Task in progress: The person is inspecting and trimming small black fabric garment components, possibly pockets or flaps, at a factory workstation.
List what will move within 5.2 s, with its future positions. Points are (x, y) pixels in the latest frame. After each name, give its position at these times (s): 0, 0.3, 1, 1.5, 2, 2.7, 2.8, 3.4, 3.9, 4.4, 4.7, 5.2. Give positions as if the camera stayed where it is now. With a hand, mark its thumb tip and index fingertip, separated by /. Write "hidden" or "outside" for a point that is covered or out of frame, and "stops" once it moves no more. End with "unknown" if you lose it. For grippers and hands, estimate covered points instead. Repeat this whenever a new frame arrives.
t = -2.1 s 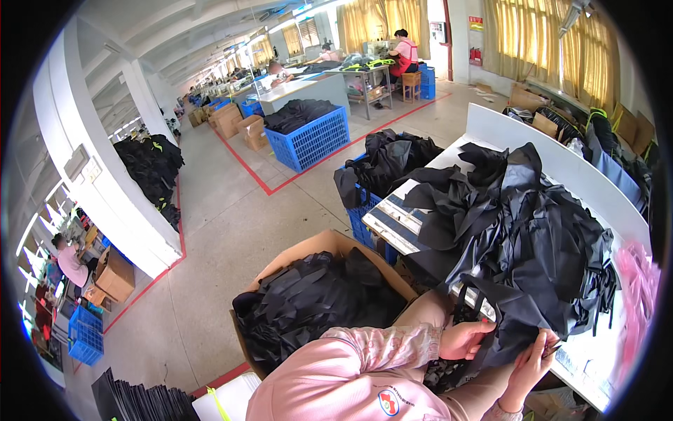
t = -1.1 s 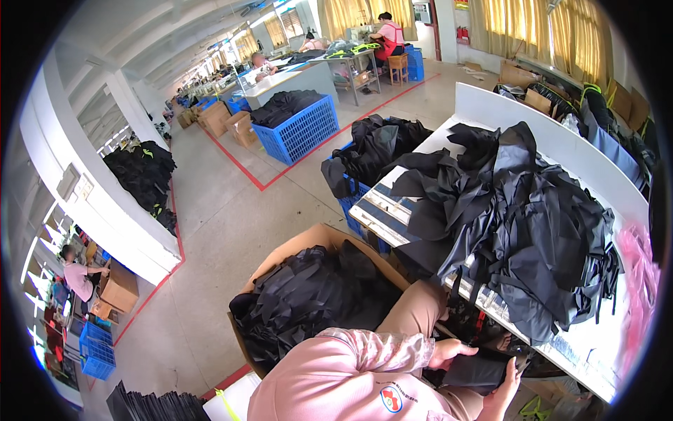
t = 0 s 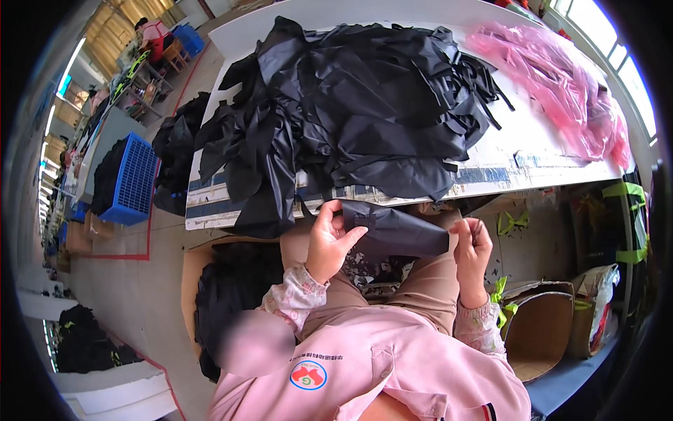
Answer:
black fabric piece: (391, 232) (384, 221) (379, 232) (382, 261) (392, 259) (391, 267) (389, 261) (377, 227) (378, 230) (381, 230) (386, 237) (384, 260)
small thread snips: (470, 236) (418, 255) (417, 250) (419, 256) (416, 250) (415, 242) (415, 237) (388, 256) (389, 255) (392, 253) (401, 251) (404, 262)
left hand: (366, 230)/(356, 205) (380, 242)/(357, 194) (375, 248)/(372, 239) (379, 250)/(382, 250) (382, 268)/(384, 253) (384, 267)/(386, 261) (380, 262)/(382, 256) (371, 252)/(368, 243) (376, 256)/(372, 249) (377, 260)/(376, 252) (375, 260)/(377, 252) (378, 270)/(383, 261)
right hand: (465, 221)/(460, 227) (404, 247)/(409, 218) (400, 253)/(408, 244) (400, 259)/(408, 256) (398, 253)/(407, 255) (390, 253)/(395, 241) (391, 250)/(397, 239) (381, 270)/(386, 272) (378, 269)/(395, 264) (383, 266)/(397, 268) (393, 265)/(403, 270) (397, 280)/(417, 268)

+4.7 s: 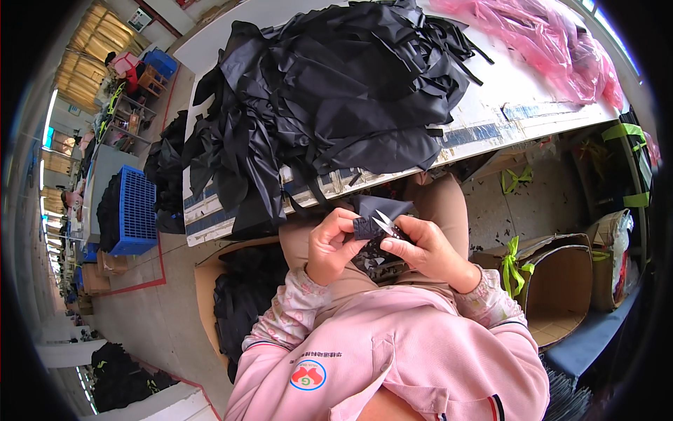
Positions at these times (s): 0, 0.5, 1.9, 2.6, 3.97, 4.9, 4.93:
black fabric piece: (373, 216) (375, 240) (384, 277) (383, 287) (380, 239) hidden hidden
small thread snips: (391, 228) (396, 239) (404, 262) (394, 273) (396, 241) (405, 138) (405, 137)
left hand: (367, 242)/(366, 233) (370, 251)/(374, 242) (363, 276)/(366, 273) (366, 287)/(368, 285) (379, 245)/(380, 239) (286, 331)/(277, 326) (291, 324)/(283, 318)
right hand: (384, 245)/(398, 247) (391, 259)/(412, 243) (402, 284)/(411, 264) (395, 291)/(405, 273) (389, 258)/(409, 245) (407, 144)/(414, 129) (406, 144)/(411, 131)

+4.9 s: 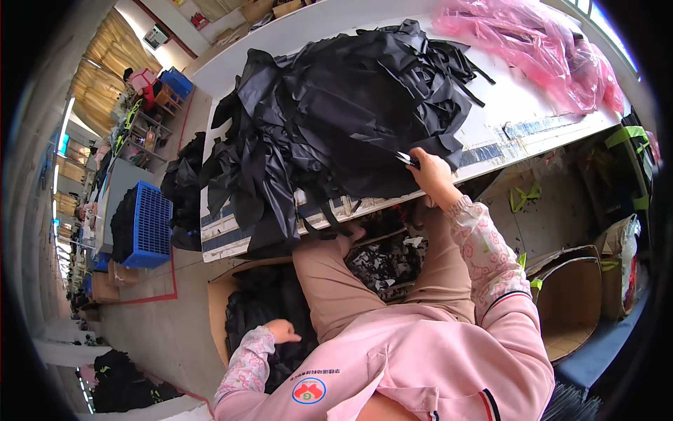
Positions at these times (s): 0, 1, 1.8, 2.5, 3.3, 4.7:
black fabric piece: (376, 168) (374, 216) (408, 241) (370, 226) (381, 229) (389, 266)
small thread snips: (409, 161) (427, 222) (448, 275) (448, 223) (412, 232) (404, 227)
left hand: (300, 341)/(292, 336) (335, 244)/(337, 237) (379, 230)/(383, 222) (341, 218)/(341, 219) (372, 246)/(370, 236) (373, 260)/(375, 249)
right hand: (410, 168)/(415, 155) (437, 231)/(430, 215) (430, 262)/(419, 251) (426, 224)/(425, 207) (393, 242)/(403, 228) (391, 241)/(392, 222)

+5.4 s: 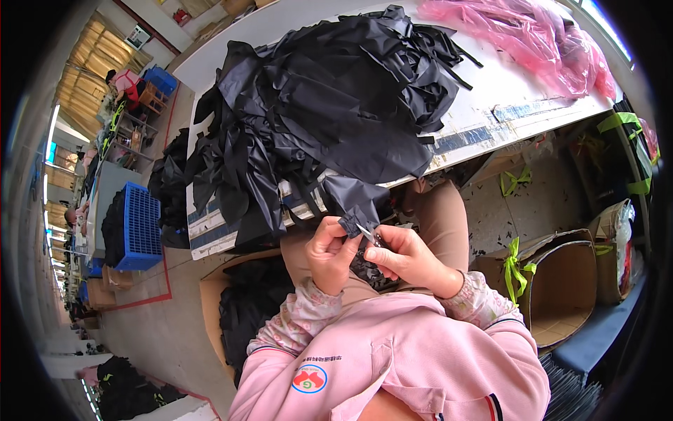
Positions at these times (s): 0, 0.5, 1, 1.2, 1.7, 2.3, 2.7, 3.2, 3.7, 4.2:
black fabric piece: (354, 205) (355, 204) (360, 208) (361, 209) (376, 226) (387, 233) (386, 260) (386, 279) (389, 288) (387, 289)
small thread snips: (372, 237) (375, 237) (380, 237) (383, 235) (394, 238) (399, 244) (402, 255) (404, 265) stops
left hand: (359, 236)/(356, 228) (364, 238)/(361, 230) (367, 243)/(364, 234) (370, 245)/(367, 237) (368, 249)/(368, 241) (375, 263)/(381, 256) (366, 268)/(370, 266) (369, 277)/(375, 276) (371, 287)/(373, 286) (371, 290)/(373, 287)
right hand: (367, 253)/(374, 258) (365, 253)/(383, 245) (367, 252)/(389, 249) (370, 251)/(393, 249) (387, 256)/(410, 247) (394, 263)/(415, 251) (403, 275)/(421, 258) (407, 284)/(420, 264) stops

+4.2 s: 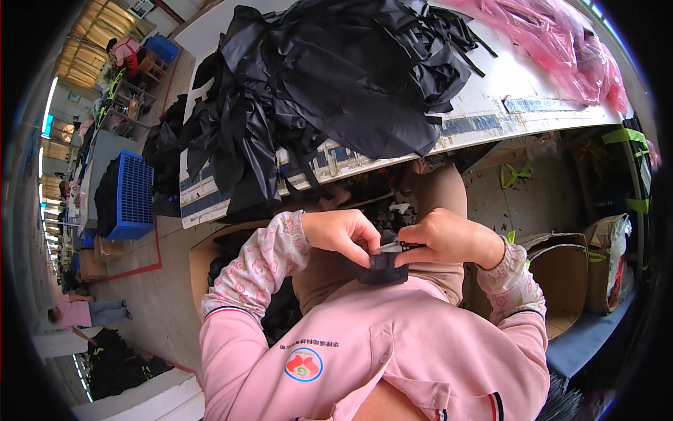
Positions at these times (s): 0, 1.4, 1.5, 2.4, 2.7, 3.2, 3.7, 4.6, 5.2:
black fabric piece: (383, 269) (380, 207) (380, 208) (333, 212) (271, 230) (256, 293) hidden hidden hidden
black fabric piece: (381, 120) (381, 120) (381, 120) (381, 120) (381, 120) (381, 120) (381, 120) (367, 110) (287, 57)
small thread snips: (400, 247) (392, 218) (392, 219) (421, 208) (399, 205) (393, 208) (400, 230) (411, 232) (412, 193)
left hand: (366, 270)/(368, 267) (372, 219)/(379, 209) (373, 220)/(380, 211) (335, 213)/(332, 206) (262, 234)/(257, 231) (286, 330)/(277, 326) (358, 171)/(351, 144) (324, 108)/(329, 115) (190, 74)/(232, 45)
right hand: (402, 267)/(420, 247) (385, 237)/(408, 224) (384, 237)/(407, 225) (411, 219)/(433, 216) (394, 215)/(412, 209) (392, 220)/(401, 209) (397, 236)/(405, 226) (404, 237)/(412, 229) (396, 194)/(400, 188)

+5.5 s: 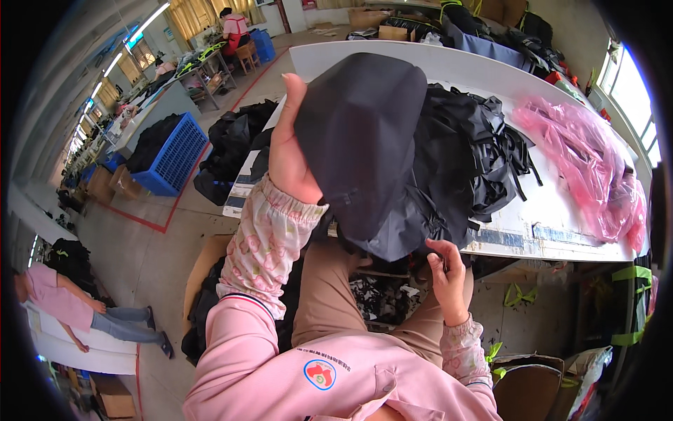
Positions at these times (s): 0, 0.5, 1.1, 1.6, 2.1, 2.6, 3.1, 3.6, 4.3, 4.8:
black fabric piece: (363, 142) (327, 218) (406, 240) (405, 247) (432, 254) (420, 260) (436, 267) (412, 274) (412, 291) (406, 294)
small thread snips: (443, 262) (431, 246) (450, 244) (466, 242) (478, 270) (501, 279) (436, 279) (437, 282) (433, 281) (432, 272)
left hand: (284, 82)/(351, 76) (240, 145)/(288, 141) (369, 197)/(401, 220) (351, 215)/(391, 223) (403, 271)/(407, 265) (392, 259)/(392, 235) (403, 272)/(410, 251) (399, 268)/(402, 265) (401, 288)/(408, 278) (403, 285)/(408, 281)
right hand: (429, 255)/(436, 244) (420, 239)/(420, 232) (412, 251)/(416, 230) (447, 249)/(447, 237) (457, 261)/(457, 256) (482, 266)/(487, 261) (417, 271)/(425, 260) (417, 280)/(425, 272) (416, 278)/(424, 278) (415, 273)/(423, 265)

